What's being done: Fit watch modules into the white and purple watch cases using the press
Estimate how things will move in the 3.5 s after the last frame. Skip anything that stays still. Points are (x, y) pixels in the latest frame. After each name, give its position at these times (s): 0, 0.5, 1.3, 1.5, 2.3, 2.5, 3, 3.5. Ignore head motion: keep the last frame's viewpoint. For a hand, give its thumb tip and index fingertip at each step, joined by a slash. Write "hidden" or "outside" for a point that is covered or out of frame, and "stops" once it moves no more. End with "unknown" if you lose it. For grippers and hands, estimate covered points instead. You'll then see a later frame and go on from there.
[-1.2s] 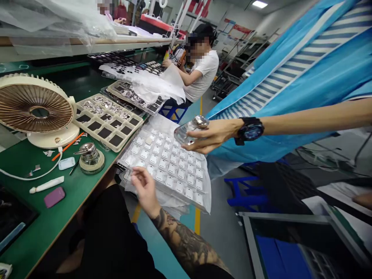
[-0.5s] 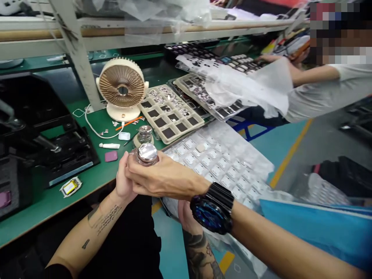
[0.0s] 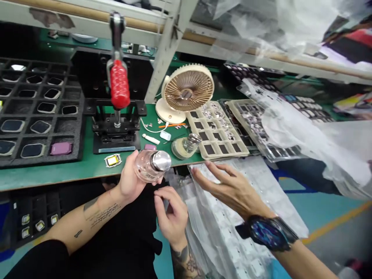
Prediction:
clear glass dispenser bottle with metal flip lid: (151, 165) (96, 178) (75, 172) (77, 165) (76, 170) (76, 168) (64, 166) outside
left hand: (142, 148)/(163, 158) (84, 161)/(103, 177) (64, 159)/(87, 167) (64, 156)/(83, 166) (64, 159)/(93, 156) (66, 162)/(94, 155) (44, 158)/(81, 150) outside/(20, 158)
right hand: (172, 191)/(164, 186) (96, 180)/(71, 179) (48, 150)/(37, 146) (57, 170)/(57, 155) (121, 166)/(124, 149) (171, 146)/(166, 142) (147, 143)/(146, 140) (7, 194)/outside

